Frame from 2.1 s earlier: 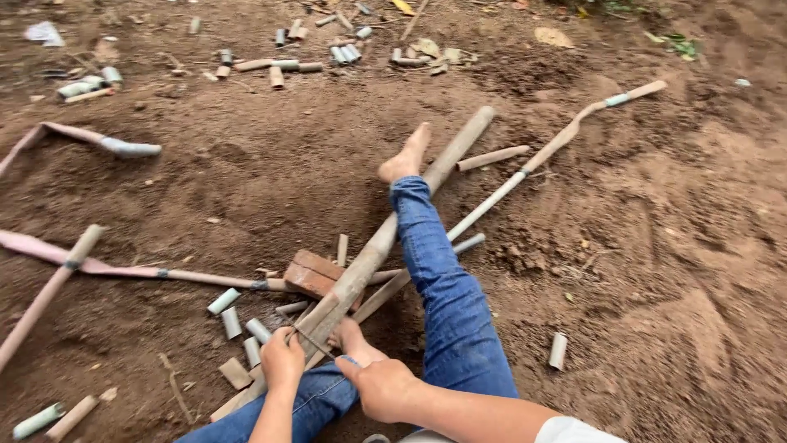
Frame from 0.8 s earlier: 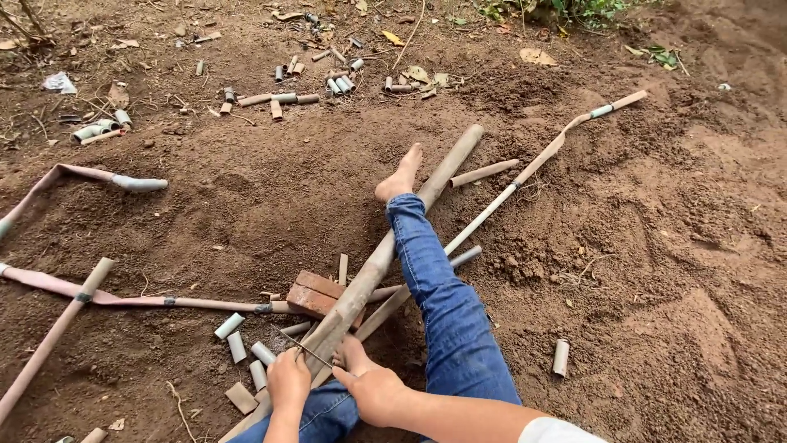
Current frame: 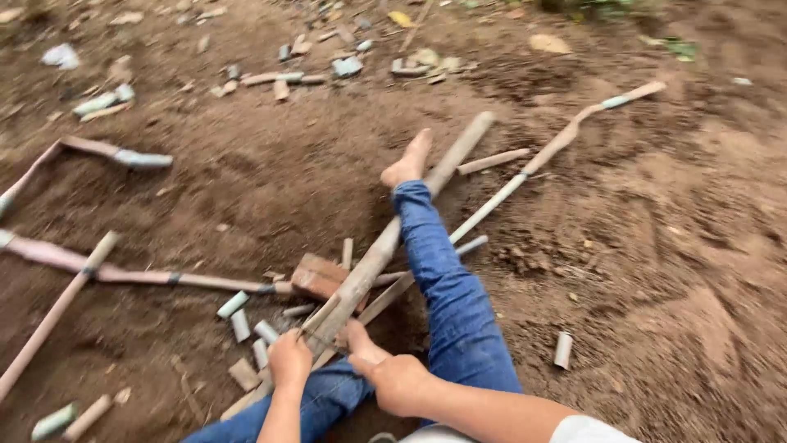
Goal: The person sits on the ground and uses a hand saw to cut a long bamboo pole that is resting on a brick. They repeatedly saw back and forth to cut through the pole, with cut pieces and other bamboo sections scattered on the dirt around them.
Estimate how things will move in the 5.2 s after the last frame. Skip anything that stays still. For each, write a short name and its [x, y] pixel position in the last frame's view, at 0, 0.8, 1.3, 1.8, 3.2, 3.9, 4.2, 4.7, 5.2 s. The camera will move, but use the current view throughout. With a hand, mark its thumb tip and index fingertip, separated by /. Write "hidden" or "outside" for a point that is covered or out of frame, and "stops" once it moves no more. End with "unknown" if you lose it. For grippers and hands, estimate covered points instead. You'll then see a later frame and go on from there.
thin dark hand saw blade: [325, 343] [309, 344] [300, 346] [300, 345] [296, 352] [298, 345] [307, 346] [327, 349] [325, 342]
short thin tan tube: [315, 320] [319, 327] [303, 325] [309, 321] [301, 328] [311, 324] [303, 324] [311, 318] [310, 315]
left hand: [300, 342]/[301, 337] [302, 347]/[304, 341] [294, 345]/[296, 343] [294, 339]/[297, 338] [285, 353]/[286, 352] [293, 349]/[292, 349] [291, 351]/[288, 349] [297, 340]/[296, 340] [294, 330]/[306, 344]
right hand: [379, 386]/[349, 367] [359, 378]/[338, 348] [355, 365]/[336, 344] [349, 371]/[329, 349] [357, 381]/[336, 356] [354, 379]/[332, 358] [367, 379]/[346, 354] [377, 383]/[370, 366] [382, 381]/[373, 363]

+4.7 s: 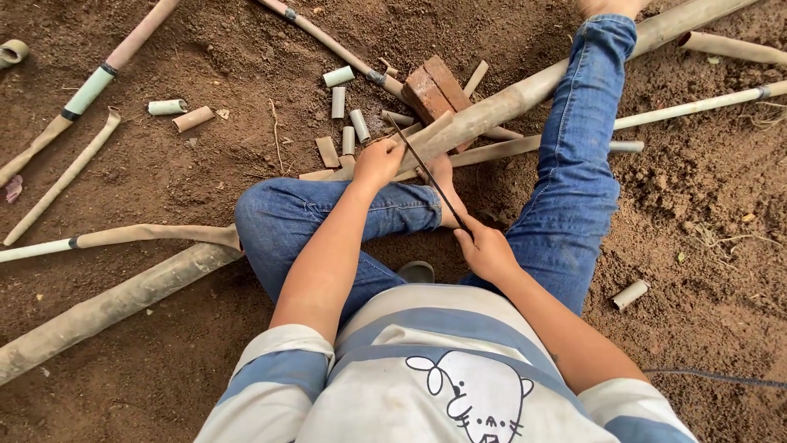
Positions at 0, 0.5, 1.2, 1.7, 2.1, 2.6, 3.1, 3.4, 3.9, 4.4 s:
thin dark hand saw blade: [428, 174] [432, 167] [409, 144] [405, 145] [406, 147] [403, 146] [402, 144] [407, 148] stops
left hand: [402, 148]/[398, 147] [404, 136]/[408, 157] [394, 148]/[392, 140] stops
right hand: [460, 232]/[460, 212] [469, 234]/[467, 213] [454, 211]/[447, 179] [450, 211]/[439, 178] [456, 215]/[442, 181] [454, 216]/[439, 184] [448, 210]/[431, 176] [453, 222]/[444, 184] [447, 224]/[442, 182] [445, 225]/[441, 183]

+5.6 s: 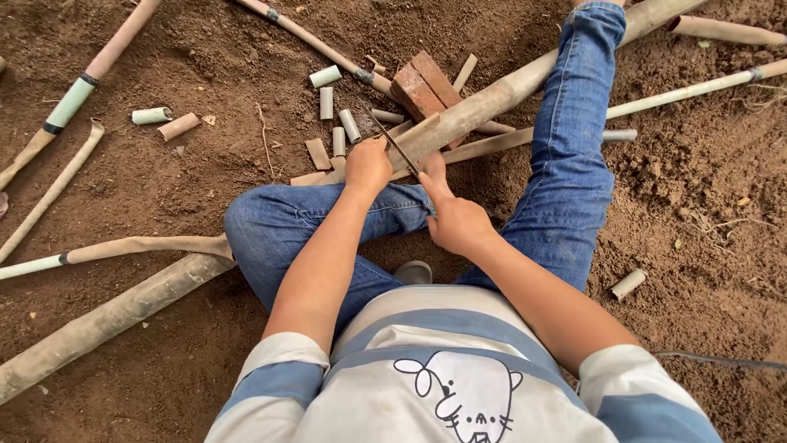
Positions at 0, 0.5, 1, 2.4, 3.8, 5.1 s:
thin dark hand saw blade: [393, 144] [397, 144] [400, 148] [415, 155] stops
left hand: [380, 153]/[384, 152] [383, 151]/[386, 150] [385, 153]/[387, 152] [393, 156]/[395, 148] stops
right hand: [434, 217]/[427, 176] [438, 215]/[430, 173] [440, 222]/[433, 180] [450, 233]/[441, 187] [442, 236]/[436, 186] [445, 241]/[438, 191]

